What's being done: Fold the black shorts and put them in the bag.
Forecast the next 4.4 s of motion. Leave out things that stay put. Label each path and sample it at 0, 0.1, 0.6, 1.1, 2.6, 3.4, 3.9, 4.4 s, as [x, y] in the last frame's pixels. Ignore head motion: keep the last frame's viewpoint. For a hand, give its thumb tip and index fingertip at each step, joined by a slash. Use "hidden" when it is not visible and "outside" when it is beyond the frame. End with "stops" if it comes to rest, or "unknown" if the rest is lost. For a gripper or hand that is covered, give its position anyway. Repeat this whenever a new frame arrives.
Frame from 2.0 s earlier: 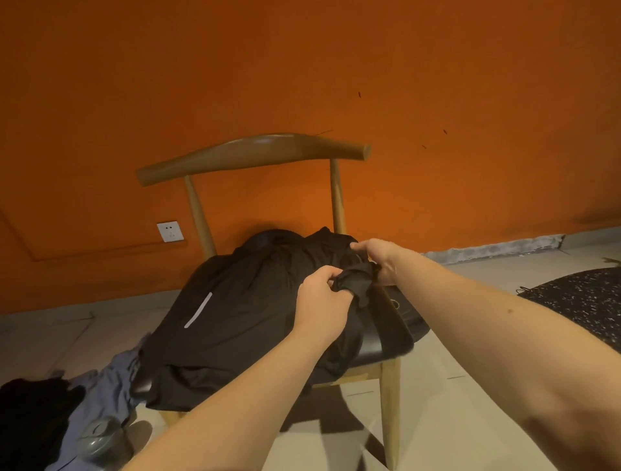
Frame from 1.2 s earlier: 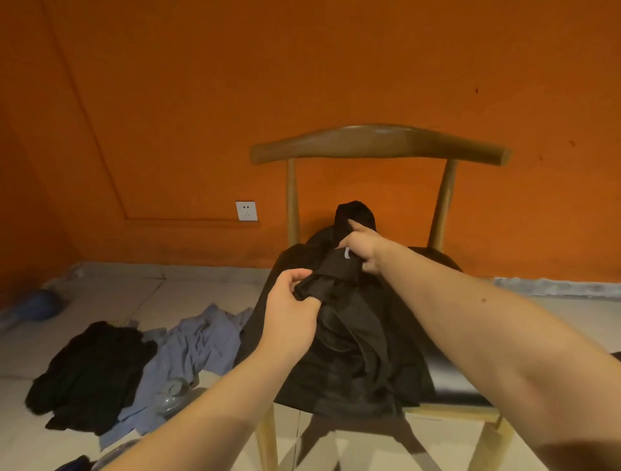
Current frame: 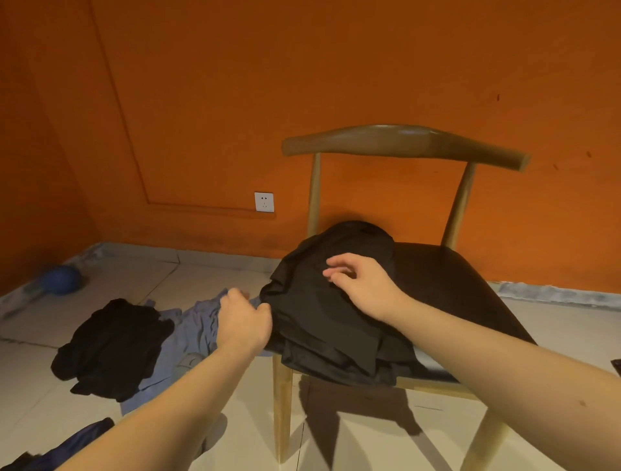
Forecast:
black shorts: [330, 311] [332, 303] [343, 297] [377, 312] [390, 311] [390, 311] [407, 294] [390, 267]
left hand: [261, 306]/[248, 303] [285, 301]/[279, 278] [347, 360]/[361, 331] [412, 383]/[393, 364] [374, 400]/[386, 321] [347, 393]/[367, 354] [378, 306]/[377, 313] [374, 230]/[367, 239]
right hand: [333, 272]/[326, 259] [353, 292]/[344, 287] [406, 372]/[385, 346] [486, 408]/[429, 360] [479, 384]/[459, 323] [466, 394]/[452, 365] [466, 318]/[464, 319] [428, 238]/[434, 229]

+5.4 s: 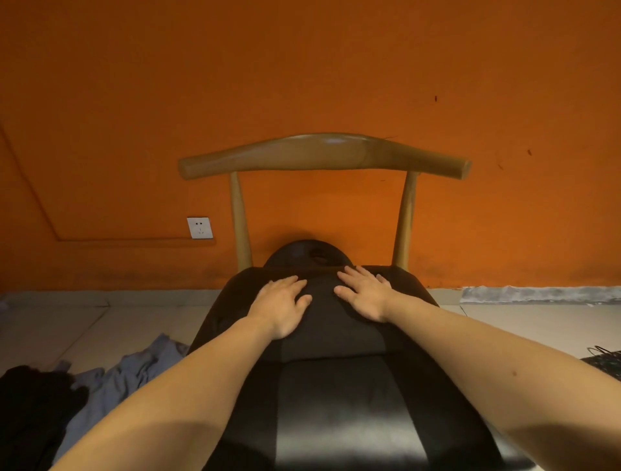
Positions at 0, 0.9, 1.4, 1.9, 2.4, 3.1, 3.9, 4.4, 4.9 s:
black shorts: [323, 319] [313, 333] outside outside outside outside outside outside outside
left hand: [310, 293]/[302, 276] [286, 338]/[254, 327] outside outside outside outside outside outside outside
right hand: [336, 284]/[341, 269] [353, 331]/[358, 326] [221, 448]/[239, 413] outside outside outside outside outside outside

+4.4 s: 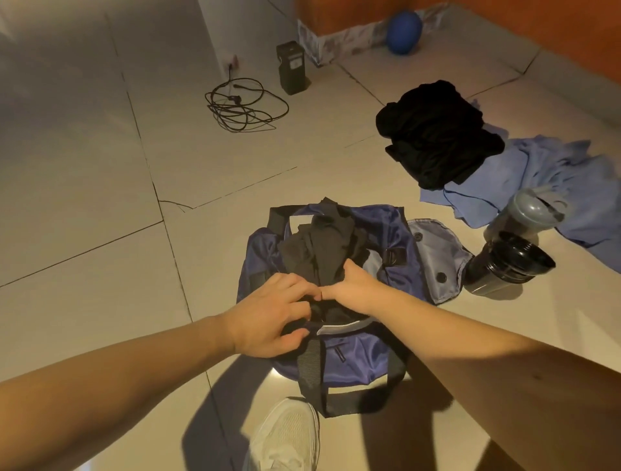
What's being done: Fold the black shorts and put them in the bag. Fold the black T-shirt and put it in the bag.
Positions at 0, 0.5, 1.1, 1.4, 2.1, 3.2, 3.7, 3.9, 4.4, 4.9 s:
black shorts: [325, 253] [323, 271] [308, 267] [311, 271] [331, 262] [339, 266] stops
blue duffel bag: [335, 316] [331, 310] [328, 310] [328, 309] [323, 309] [323, 303] [321, 291] [323, 293] [322, 295] [329, 295]
left hand: [308, 329]/[304, 321] [303, 326]/[274, 321] [300, 321]/[278, 304] [286, 252]/[289, 239] [283, 217]/[276, 218] [333, 317]/[324, 302] [305, 275]/[296, 271] [311, 283]/[307, 274] [312, 294]/[317, 281] [368, 275]/[375, 269]
right hand: [312, 297]/[329, 270] [365, 301]/[367, 292] [332, 293]/[328, 258] [333, 293]/[329, 248] [318, 310]/[293, 274] [411, 293]/[415, 291] [436, 288]/[437, 295] [427, 282]/[430, 291] [432, 288]/[432, 295] [468, 281]/[460, 283]

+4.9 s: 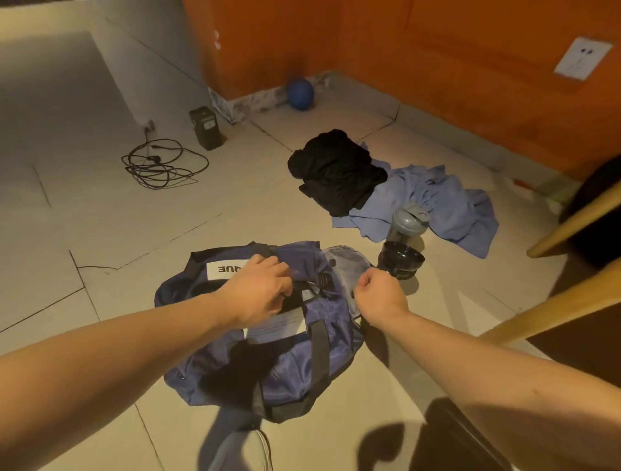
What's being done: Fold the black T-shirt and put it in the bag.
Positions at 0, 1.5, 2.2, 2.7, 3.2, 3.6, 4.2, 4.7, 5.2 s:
black T-shirt: [336, 171] [336, 171] [335, 164] [349, 142] [345, 167] [335, 178] [315, 191] [323, 163] [333, 156]
blue duffel bag: [267, 325] [282, 308] stops
left hand: [285, 296]/[292, 290] [328, 203]/[325, 201] [332, 192]/[332, 197] [349, 123]/[344, 100] [350, 61]/[350, 67] [329, 101]/[318, 101] [292, 91]/[294, 107] [296, 87]/[305, 98] [301, 88]/[305, 68]
right hand: [364, 284]/[360, 287] [368, 189]/[366, 191] [354, 183]/[353, 182] [375, 86]/[375, 88] [402, 16]/[398, 34] [372, 69]/[370, 81] [320, 148]/[328, 144] [350, 75]/[346, 84] [341, 99]/[335, 116]

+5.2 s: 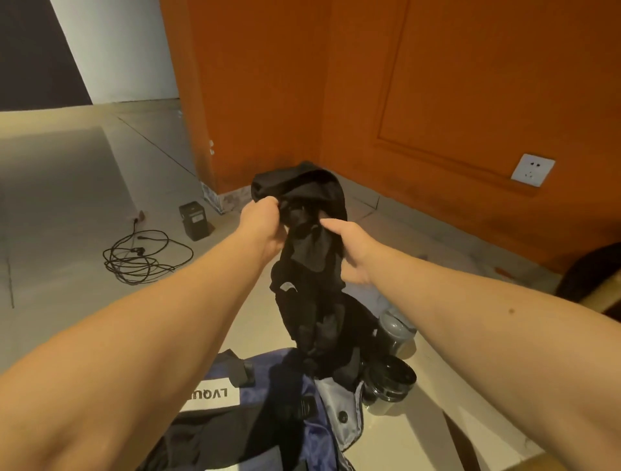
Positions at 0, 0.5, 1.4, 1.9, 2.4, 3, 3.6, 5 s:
black T-shirt: [312, 267] [353, 298] outside outside outside outside hidden hidden
left hand: [278, 213]/[283, 196] [330, 231]/[332, 251] outside outside outside outside unknown
right hand: [317, 224]/[312, 234] [386, 220]/[378, 242] outside outside unknown

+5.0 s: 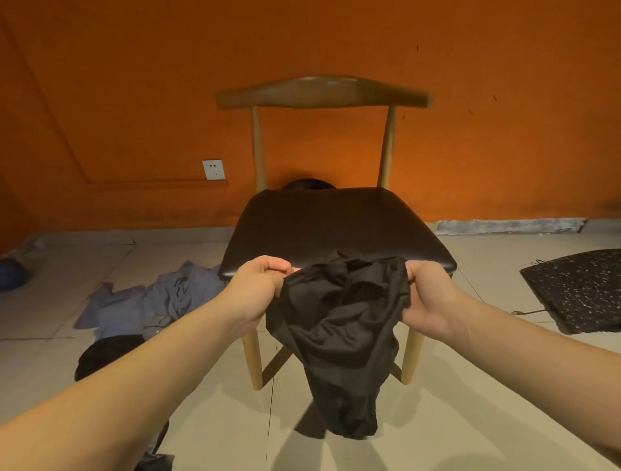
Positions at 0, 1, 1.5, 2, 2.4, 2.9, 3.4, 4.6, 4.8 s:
black T-shirt: [342, 330] [347, 360] [333, 364] [369, 364] [348, 352] [322, 370] [323, 366] [319, 358] [321, 361]
left hand: [274, 295]/[292, 276] [285, 287]/[299, 276] [278, 281]/[289, 281] [345, 353]/[350, 329] [319, 274]/[316, 302] [294, 245]/[316, 258] [293, 276]/[285, 282] [307, 252]/[322, 262] [290, 245]/[306, 247]
right hand: [397, 287]/[418, 283] [349, 310]/[358, 284] [351, 317]/[362, 313] [349, 284]/[356, 290] [373, 296]/[372, 295] [338, 340]/[325, 312] [366, 300]/[354, 301] [384, 283]/[380, 290] [358, 365]/[340, 340]

